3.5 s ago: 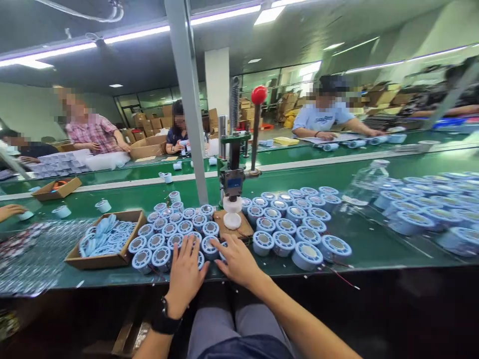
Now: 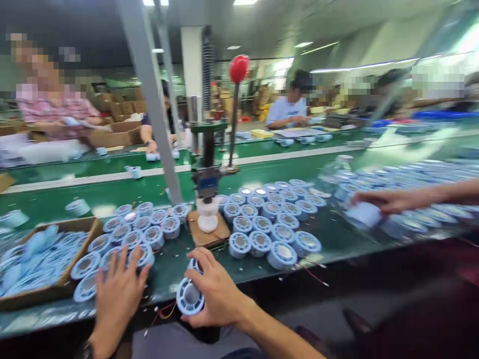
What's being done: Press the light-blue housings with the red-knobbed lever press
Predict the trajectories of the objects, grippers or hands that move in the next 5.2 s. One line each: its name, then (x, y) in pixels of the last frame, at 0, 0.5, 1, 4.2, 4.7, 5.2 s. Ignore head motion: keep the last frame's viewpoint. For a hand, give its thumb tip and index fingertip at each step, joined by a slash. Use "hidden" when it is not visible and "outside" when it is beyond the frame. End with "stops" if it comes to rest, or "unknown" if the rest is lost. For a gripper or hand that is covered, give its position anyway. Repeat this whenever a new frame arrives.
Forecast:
pair of light-blue housings: (192, 289) (330, 226) (305, 223) hidden hidden hidden
light-blue round housing: hidden hidden hidden (111, 204) (127, 182) (151, 267)
left hand: (144, 263)/(139, 247) (149, 262)/(143, 244) (150, 270)/(151, 254) (110, 198)/(109, 196) (134, 179)/(131, 176) (147, 279)/(165, 260)
right hand: (185, 321)/(187, 278) (321, 228)/(325, 216) unknown

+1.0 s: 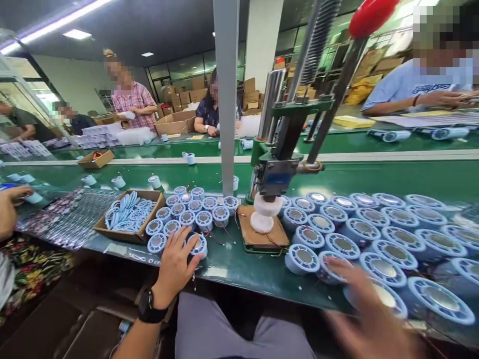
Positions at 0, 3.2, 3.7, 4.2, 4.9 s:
light-blue round housing: hidden (172, 183) (185, 165) (199, 248) (194, 245)
light-blue round housing: hidden hidden hidden (314, 266) (223, 259)
left hand: (199, 250)/(201, 236) (171, 177)/(170, 176) (191, 163)/(188, 160) (195, 257)/(213, 246) (143, 208)/(150, 206)

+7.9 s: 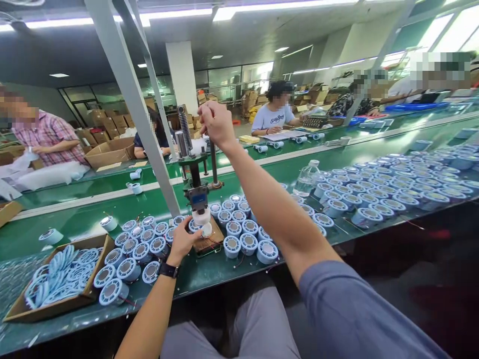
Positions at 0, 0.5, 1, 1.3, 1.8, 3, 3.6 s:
red-knobbed press lever: (213, 148) (226, 160) (222, 155) (209, 145) stops
light-blue round housing: hidden hidden hidden hidden (182, 262) (202, 271) (186, 278)
light-blue slotted ring: hidden hidden hidden hidden hidden (170, 266) (186, 274)
left hand: (202, 228)/(196, 216) (209, 231)/(203, 214) (205, 240)/(196, 219) (131, 283)/(131, 263) (87, 269)/(81, 275) (176, 274)/(169, 271) (185, 283)/(179, 266)
right hand: (203, 101)/(199, 111) (229, 142)/(216, 145) (221, 139)/(209, 126) (201, 211)/(217, 187) (180, 260)/(183, 244) (201, 281)/(194, 269) (192, 287)/(191, 259)

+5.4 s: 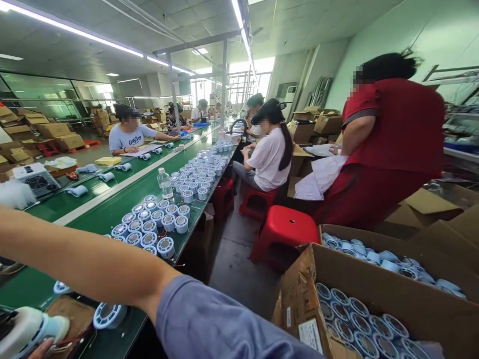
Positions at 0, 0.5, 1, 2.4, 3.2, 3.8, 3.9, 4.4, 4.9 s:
red-knobbed press lever: hidden (1, 287) outside outside stops
light-blue round housing: hidden (43, 338) (49, 340) outside stops

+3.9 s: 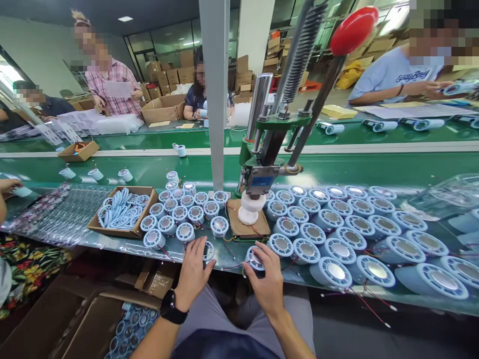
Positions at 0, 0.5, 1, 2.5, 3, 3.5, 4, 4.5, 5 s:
red-knobbed press lever: (323, 92) (323, 92) (323, 92) (318, 105) (333, 197) (310, 110) (320, 96) stops
light-blue round housing: (257, 259) (226, 263) (213, 253) (246, 202) (250, 205) (244, 219) (222, 227) (222, 227) hidden
light-blue slotted ring: (207, 251) (202, 250) (212, 250) hidden hidden (241, 222) hidden hidden hidden
left hand: (209, 257)/(207, 236) (208, 259)/(187, 232) (212, 258)/(204, 230) (256, 218)/(251, 196) (257, 219)/(242, 189) (246, 239)/(235, 210) (200, 243)/(203, 228) (133, 204)/(135, 200) (142, 194)/(139, 199)
right hand: (247, 260)/(250, 251) (225, 269)/(226, 248) (215, 264)/(216, 234) outside/(327, 21) (362, 232)/(354, 224) (328, 24)/(307, 44) (185, 189)/(180, 181) (190, 176)/(196, 171) (226, 251)/(206, 241)

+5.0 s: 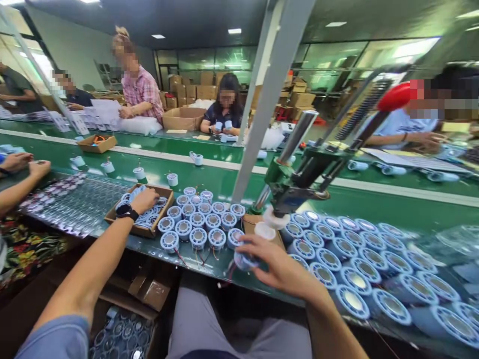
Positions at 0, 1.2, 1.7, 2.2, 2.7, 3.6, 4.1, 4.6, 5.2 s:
red-knobbed press lever: (367, 135) (367, 135) (367, 135) (367, 135) (367, 135) (344, 143) (364, 240) (367, 149) (379, 139)
light-blue round housing: (245, 257) (276, 280) (256, 293) (238, 272) (235, 271) (272, 223) (271, 227) (271, 227) (228, 255)
left hand: (164, 193)/(160, 198) (237, 280)/(238, 256) (231, 283)/(237, 267) (238, 278)/(241, 248) (237, 276)/(231, 248) (280, 232)/(275, 217) (276, 239)/(274, 215) (282, 236)/(271, 206) (231, 266)/(236, 249)
right hand: (253, 263)/(233, 249) (269, 284)/(269, 270) (253, 305)/(257, 282) (237, 280)/(240, 252) (233, 279)/(235, 255) (390, 64)/(355, 87) (421, 310)/(392, 293) (415, 94)/(388, 101) (252, 192)/(244, 183)

